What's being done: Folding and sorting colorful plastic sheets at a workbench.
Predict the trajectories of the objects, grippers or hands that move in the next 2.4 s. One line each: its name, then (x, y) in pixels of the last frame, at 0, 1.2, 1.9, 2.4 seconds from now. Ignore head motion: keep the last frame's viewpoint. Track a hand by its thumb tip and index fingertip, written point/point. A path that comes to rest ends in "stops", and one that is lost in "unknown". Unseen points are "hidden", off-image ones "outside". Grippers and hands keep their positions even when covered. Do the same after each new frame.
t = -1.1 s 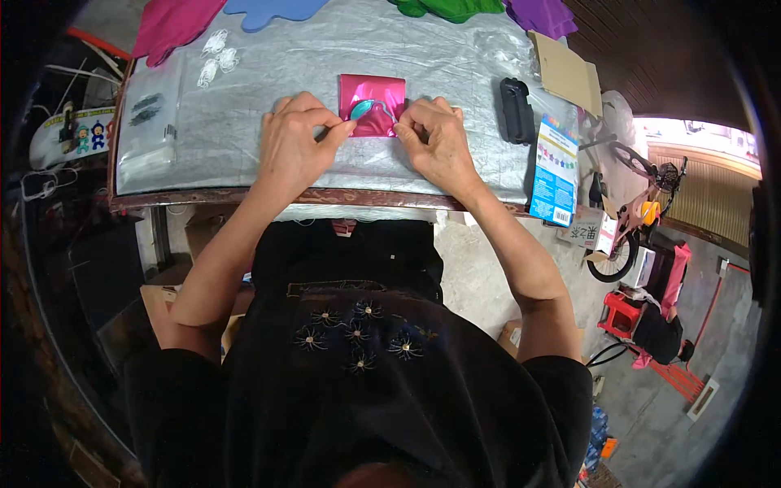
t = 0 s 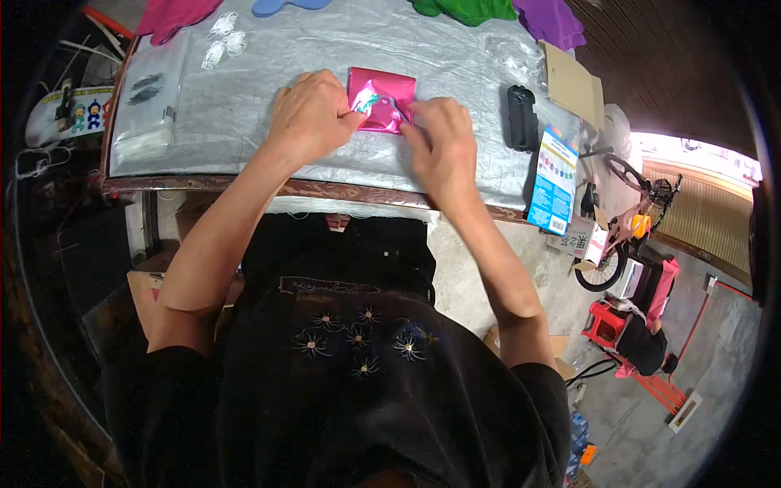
folded pink foil balloon sheet: (381, 101) (379, 103) (379, 122) (398, 148)
left hand: (359, 119)/(337, 125) (342, 115)/(342, 109) (350, 77)/(378, 86) (399, 103)/(389, 115)
right hand: (413, 127)/(411, 119) (414, 124)/(409, 110) (404, 106)/(402, 100) (411, 129)/(412, 129)

